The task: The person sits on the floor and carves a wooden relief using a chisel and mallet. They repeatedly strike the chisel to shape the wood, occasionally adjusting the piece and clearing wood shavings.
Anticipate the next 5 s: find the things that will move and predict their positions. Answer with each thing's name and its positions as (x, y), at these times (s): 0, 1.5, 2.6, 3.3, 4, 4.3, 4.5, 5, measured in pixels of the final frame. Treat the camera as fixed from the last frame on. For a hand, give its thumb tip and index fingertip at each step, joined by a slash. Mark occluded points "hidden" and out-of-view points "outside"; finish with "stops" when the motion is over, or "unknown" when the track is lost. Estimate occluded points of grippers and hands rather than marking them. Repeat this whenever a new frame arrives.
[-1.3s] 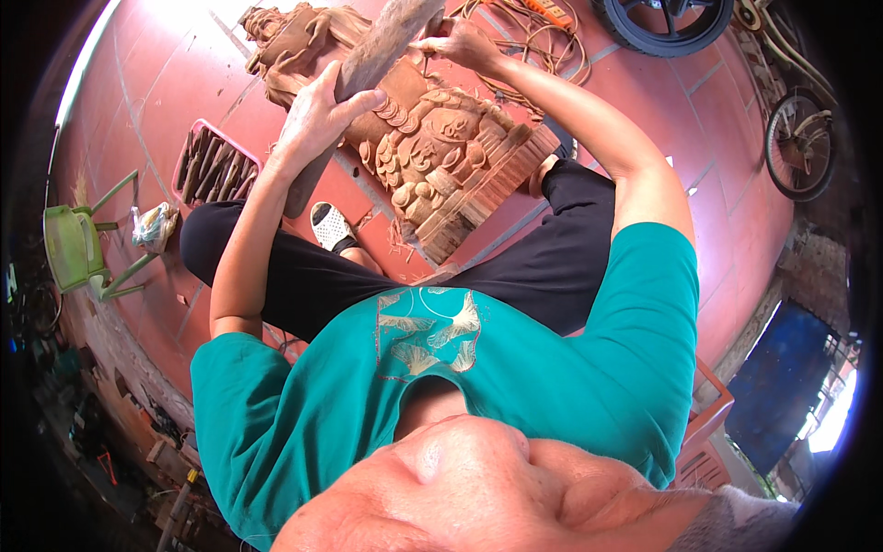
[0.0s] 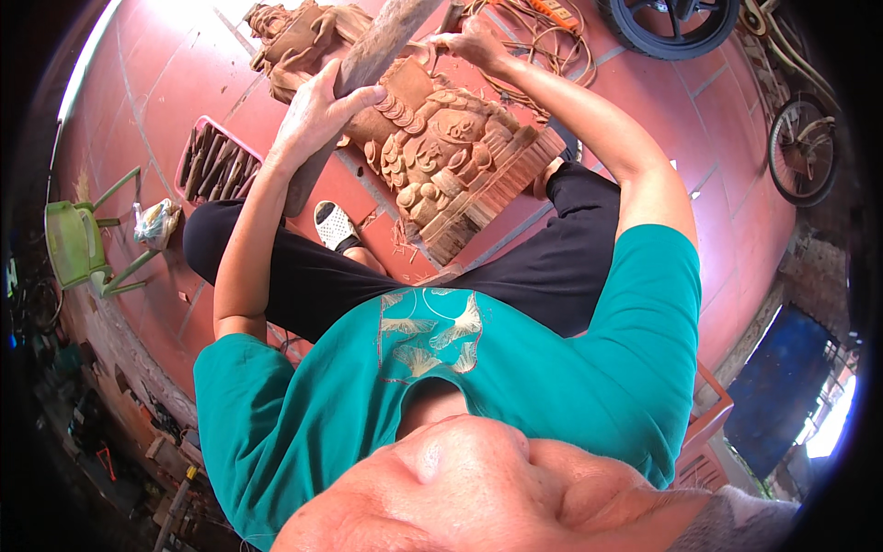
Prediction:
long wooden mallet stick: (353, 79) (350, 68) (359, 70) (364, 66) (330, 91) (325, 105) (326, 106) (335, 106)
carving chisel: (444, 30) (427, 29) (440, 32) (434, 34) (462, 37) (466, 35) (462, 39) (458, 45)
left hand: (384, 89)/(351, 81) (381, 73)/(351, 65) (391, 73)/(368, 61) (398, 70)/(366, 54) (363, 69)/(351, 77) (353, 75)/(345, 80) (355, 74)/(347, 80) (364, 78)/(358, 80)
right hand: (429, 40)/(439, 43) (413, 40)/(426, 33) (426, 43)/(434, 37) (421, 49)/(430, 44) (450, 38)/(454, 46) (453, 40)/(455, 45) (447, 42)/(450, 44) (446, 49)/(446, 44)

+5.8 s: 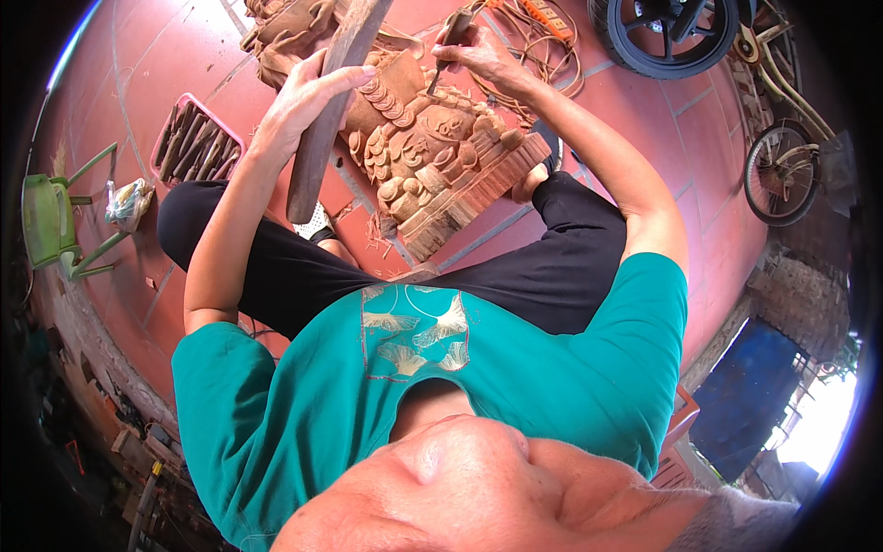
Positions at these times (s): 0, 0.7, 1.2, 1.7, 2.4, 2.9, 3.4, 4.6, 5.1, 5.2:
long wooden mallet stick: (333, 94) (347, 78) (347, 76) (346, 76) (349, 75) (348, 74) (355, 81) (360, 79) stops
left hand: (371, 70)/(358, 71) (378, 87)/(361, 49) (376, 83)/(355, 48) (378, 84)/(356, 47) (382, 89)/(353, 47) (378, 81)/(357, 43) (376, 97)/(350, 58) (392, 101)/(347, 54) (393, 100)/(355, 64) (393, 99)/(358, 67)
right hand: (432, 49)/(430, 47) (422, 61)/(421, 53) (422, 62)/(420, 54) (426, 55)/(426, 49) (421, 62)/(419, 54) (421, 60)/(420, 53) (413, 61)/(416, 52) (438, 55)/(434, 49) stops

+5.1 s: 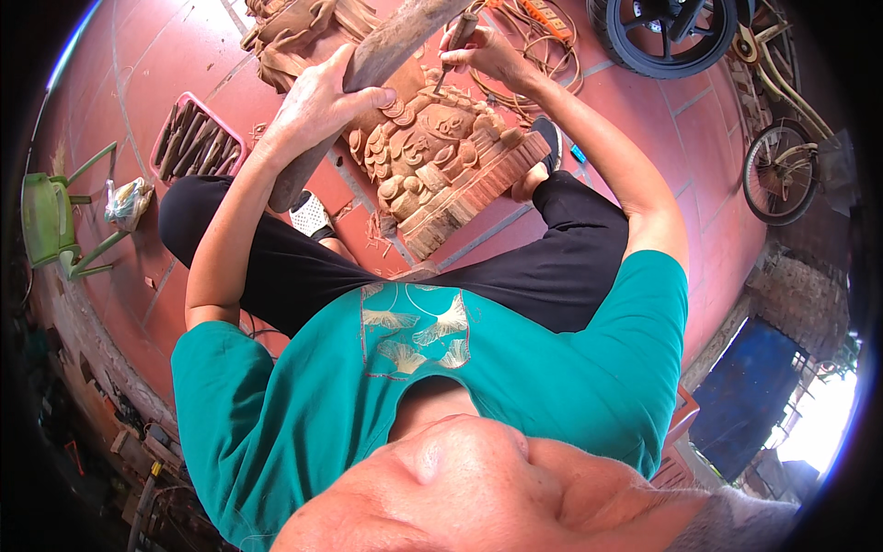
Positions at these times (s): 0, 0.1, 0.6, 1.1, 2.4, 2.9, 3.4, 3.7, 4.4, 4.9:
long wooden mallet stick: (362, 77) (363, 77) (366, 72) (372, 61) (410, 3) (418, 5) outside (401, 0) (428, 20) (422, 25)
carving chisel: (454, 51) (455, 51) (459, 51) (478, 40) (467, 63) (470, 62) (469, 59) (467, 58) stops
left hand: (394, 98)/(356, 62) (394, 97)/(359, 66) (393, 95)/(361, 63) (407, 77)/(380, 40) (441, 42)/outside (433, 37)/outside (411, 30)/outside (416, 33)/outside (421, 51)/outside (427, 55)/outside
right hand: (439, 55)/(438, 51) (440, 53)/(438, 50) (447, 56)/(446, 53) (471, 34)/(477, 27) (455, 63)/(465, 56) (458, 62)/(466, 55) (456, 62)/(462, 54) (453, 63)/(461, 54) (442, 61)/(449, 55) (443, 60)/(450, 57)

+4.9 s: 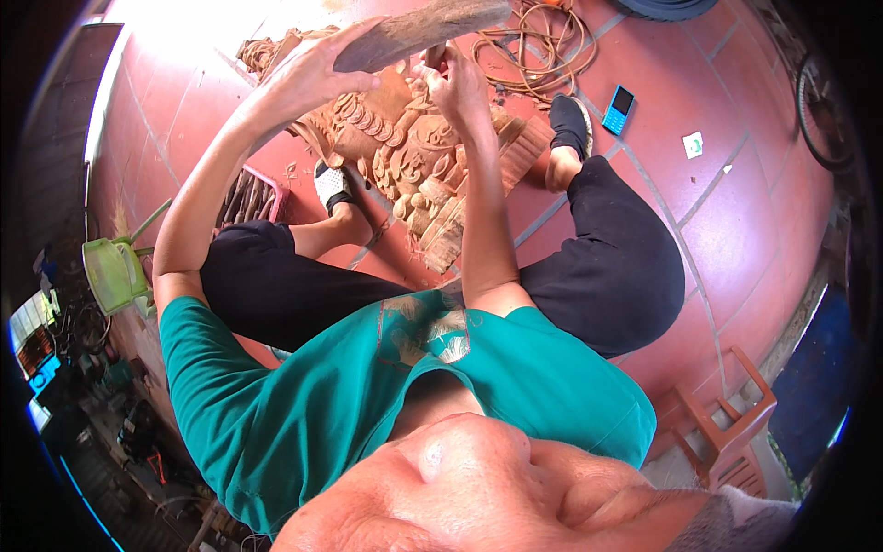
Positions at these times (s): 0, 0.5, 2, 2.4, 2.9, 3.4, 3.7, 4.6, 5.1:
long wooden mallet stick: (366, 50) (354, 42) (353, 40) (355, 31) (356, 23) (362, 17) (363, 29) (343, 47) (353, 38)
carving chisel: (435, 61) (446, 56) (455, 58) (456, 56) (449, 51) (444, 48) (459, 55) (470, 52) (461, 54)
left hand: (379, 77)/(381, 13) (372, 75)/(369, 11) (372, 75)/(369, 9) (380, 62)/outside (390, 54)/outside (389, 42)/outside (378, 53)/(373, 1) (364, 72)/(354, 16) (387, 59)/outside
right hand: (418, 69)/(426, 63) (433, 64)/(440, 57) (448, 58)/(459, 47) (444, 60)/(455, 49) (441, 59)/(450, 50) (432, 57)/(441, 47) (450, 57)/(460, 55) (465, 50)/(478, 44) (452, 56)/(466, 52)

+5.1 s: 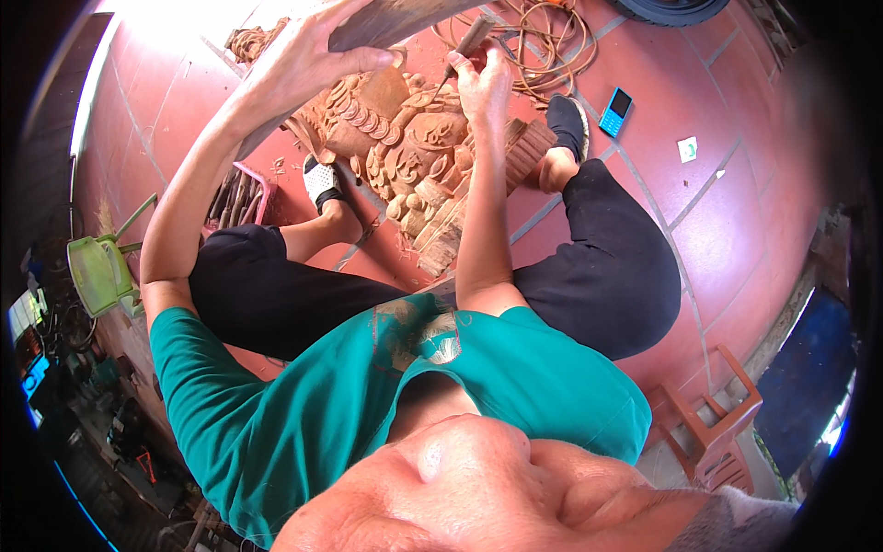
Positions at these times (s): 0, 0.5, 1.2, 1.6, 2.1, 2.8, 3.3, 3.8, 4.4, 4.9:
long wooden mallet stick: (355, 32) (384, 23) (352, 27) (341, 27) (370, 28) (354, 35) (324, 30) (278, 35) (325, 68) (299, 198)
carving chisel: (462, 51) (453, 50) (469, 53) (464, 54) (446, 56) (480, 53) (446, 55) (432, 52) (419, 46) (496, 50)
left hand: (390, 56)/outside (418, 52)/outside (383, 56)/outside (385, 54)/outside (397, 60)/outside (374, 63)/outside (370, 54)/outside (343, 43)/outside (355, 99)/(331, 31) (333, 170)/(325, 146)
right hand: (453, 53)/(467, 49) (440, 57)/(457, 49) (456, 55)/(470, 50) (449, 56)/(465, 51) (431, 61)/(449, 53) (463, 55)/(479, 47) (431, 60)/(449, 52) (415, 65)/(435, 53) (402, 66)/(423, 47) (468, 47)/(500, 40)

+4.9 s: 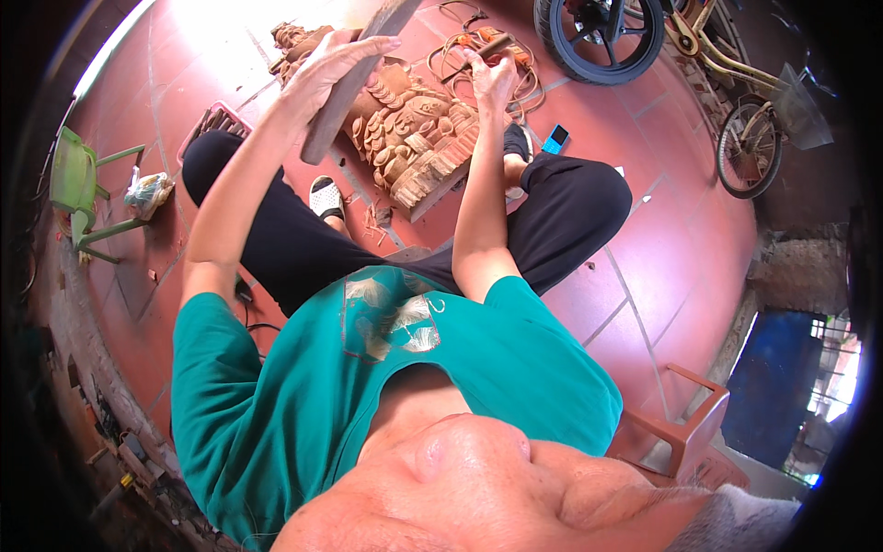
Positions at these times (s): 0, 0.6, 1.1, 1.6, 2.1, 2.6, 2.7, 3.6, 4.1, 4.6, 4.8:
long wooden mallet stick: (356, 69) (339, 81) (356, 76) (362, 74) (371, 81) (379, 82) (372, 76) (379, 85) (384, 82) stops
carving chisel: (480, 57) (433, 54) (417, 65) (414, 70) (408, 78) (419, 76) (423, 64) (418, 76) (427, 73) stops
left hand: (399, 45)/(386, 48) (359, 74)/(356, 78) (377, 72)/(371, 75) (382, 73)/(374, 73) (386, 92)/(366, 81) (397, 94)/(375, 76) (393, 87)/(373, 69) (391, 101)/(373, 81) (401, 96)/(377, 76) (402, 87)/(377, 64) (406, 90)/(383, 68)
right hand: (464, 51)/(484, 52) (421, 62)/(433, 56) (406, 79)/(412, 66) (406, 83)/(416, 73) (400, 89)/(411, 78) (406, 84)/(419, 80) (412, 79)/(424, 74) (410, 87)/(421, 80) (417, 84)/(425, 79) stops

